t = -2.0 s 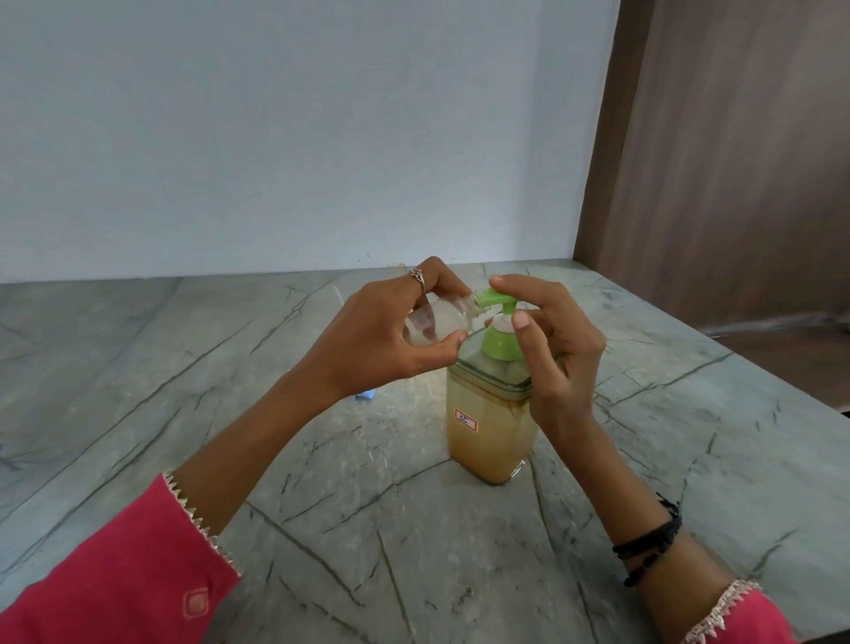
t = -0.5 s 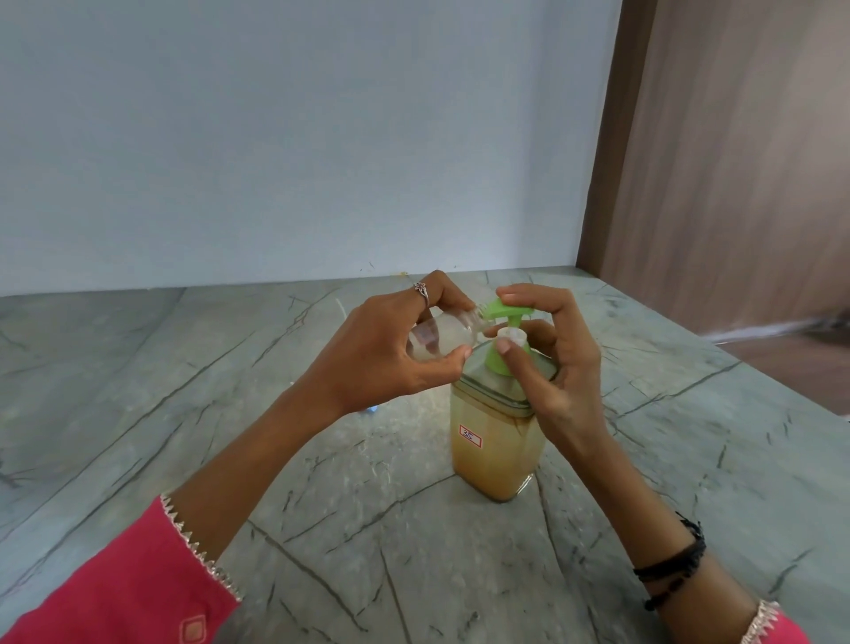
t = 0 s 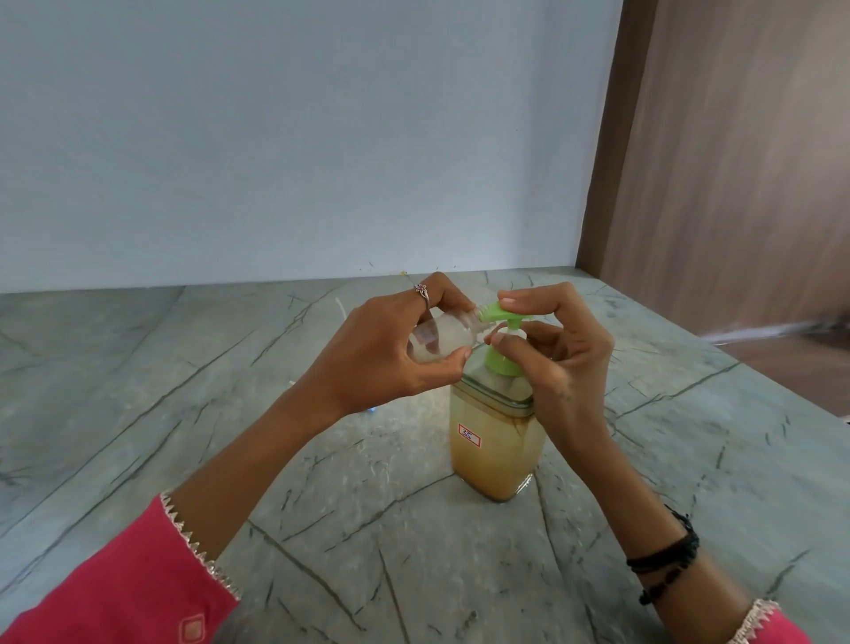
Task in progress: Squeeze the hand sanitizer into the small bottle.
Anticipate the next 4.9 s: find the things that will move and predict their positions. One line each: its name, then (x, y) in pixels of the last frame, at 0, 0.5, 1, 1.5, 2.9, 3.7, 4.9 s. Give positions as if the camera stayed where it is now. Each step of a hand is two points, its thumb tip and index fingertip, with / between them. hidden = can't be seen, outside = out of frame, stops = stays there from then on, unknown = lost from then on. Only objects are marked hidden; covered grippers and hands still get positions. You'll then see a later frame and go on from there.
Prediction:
right hand: (492, 328)/(507, 303) (494, 326)/(506, 301) (519, 321)/(500, 295) (528, 314)/(501, 305) (543, 296)/(501, 302) (514, 325)/(498, 303) (486, 331)/(501, 304)

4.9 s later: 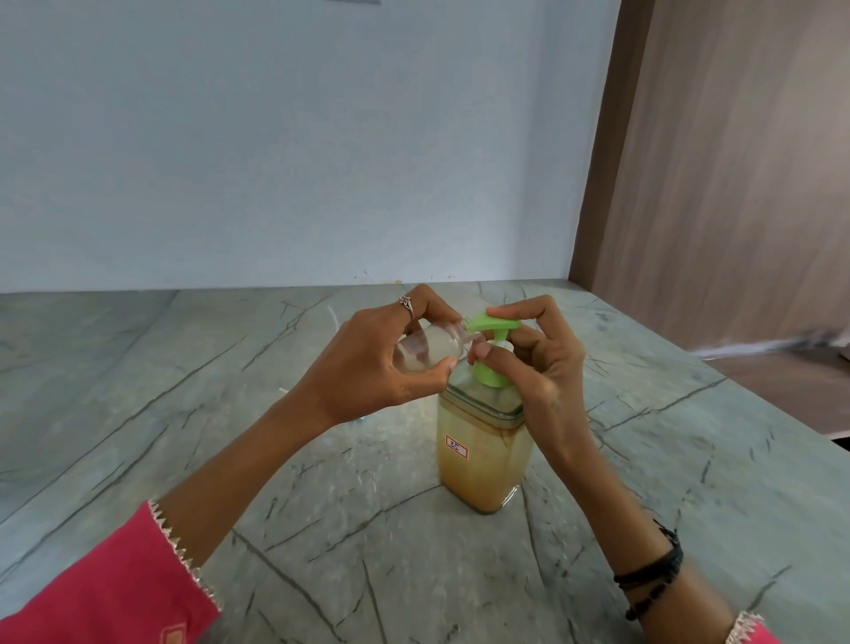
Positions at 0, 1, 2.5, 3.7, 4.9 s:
right hand: (474, 342)/(489, 316) (468, 350)/(488, 322) (477, 353)/(488, 330) (480, 350)/(491, 337) (500, 317)/(493, 340)

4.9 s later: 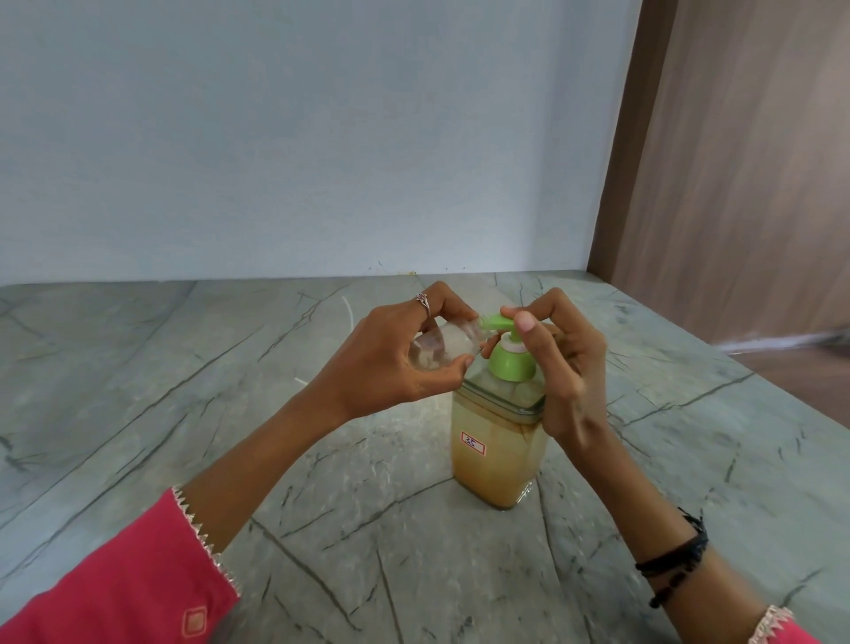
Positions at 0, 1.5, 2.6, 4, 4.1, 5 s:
right hand: (517, 306)/(509, 330) (532, 327)/(503, 297) (522, 328)/(505, 293) (530, 342)/(503, 301) (530, 342)/(501, 302) (535, 309)/(509, 284)

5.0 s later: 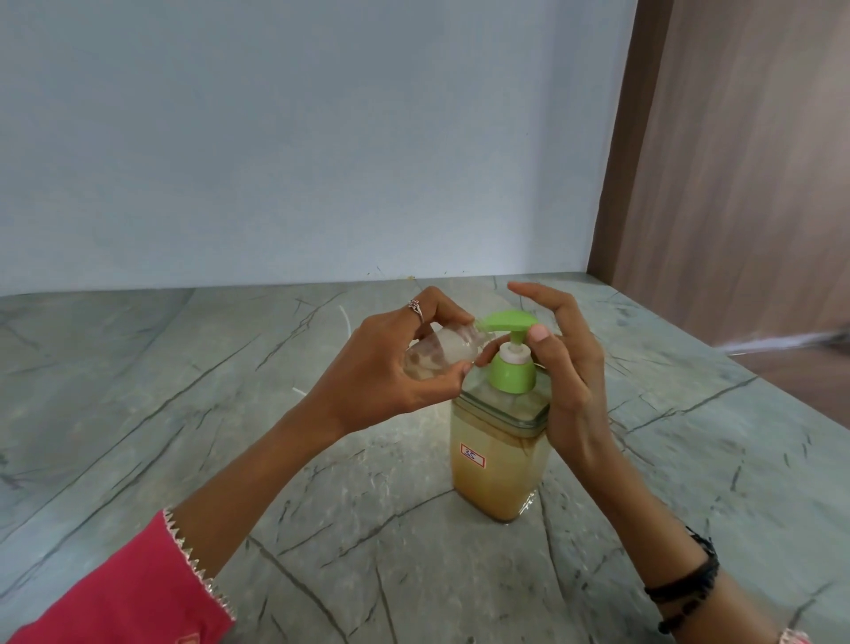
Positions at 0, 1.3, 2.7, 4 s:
right hand: (530, 317)/(504, 291) (487, 310)/(469, 362) (479, 302)/(462, 357) (506, 289)/(492, 325)

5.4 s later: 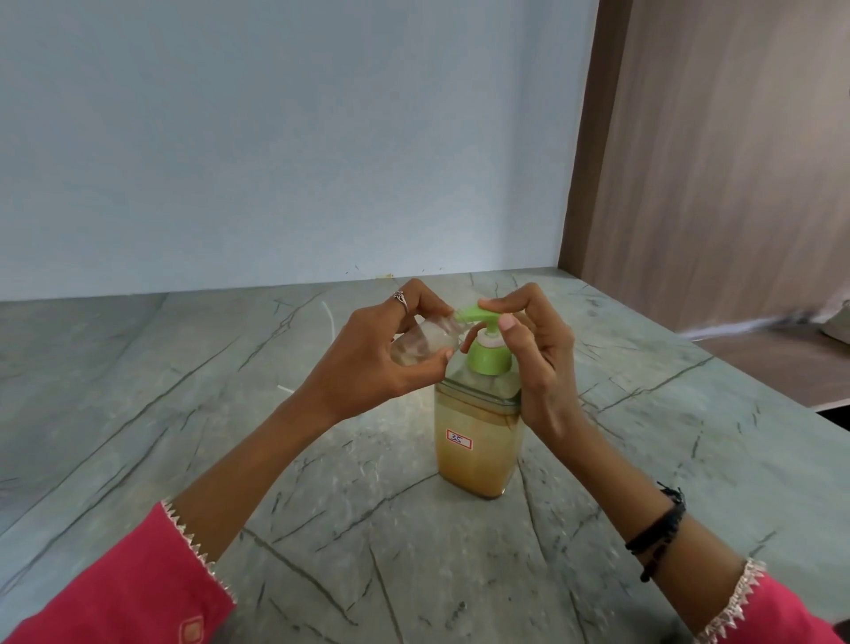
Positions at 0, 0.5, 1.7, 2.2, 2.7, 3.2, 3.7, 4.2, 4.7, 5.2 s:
right hand: (497, 305)/(482, 308) (496, 326)/(487, 294) (451, 387)/(487, 309) (452, 388)/(496, 287) (452, 386)/(489, 294) (454, 385)/(488, 306) (453, 386)/(490, 292) (454, 385)/(488, 300) (456, 386)/(488, 299) (455, 385)/(494, 291)

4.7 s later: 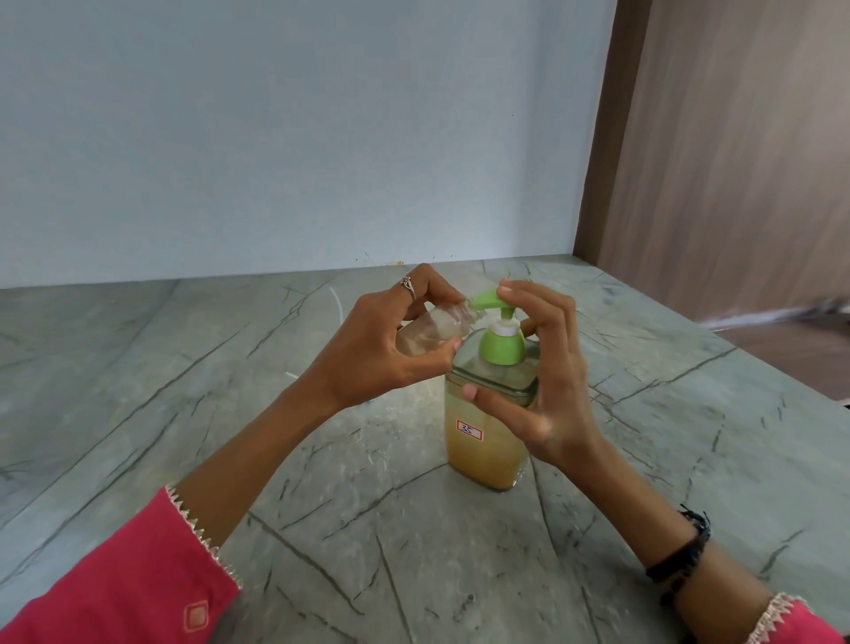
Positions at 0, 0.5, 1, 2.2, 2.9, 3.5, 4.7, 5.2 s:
right hand: (465, 373)/(500, 284) (464, 373)/(506, 274) (465, 373)/(497, 293) (471, 371)/(507, 264) (473, 370)/(507, 267) (471, 368)/(500, 293) (472, 370)/(503, 276) (472, 367)/(501, 287)

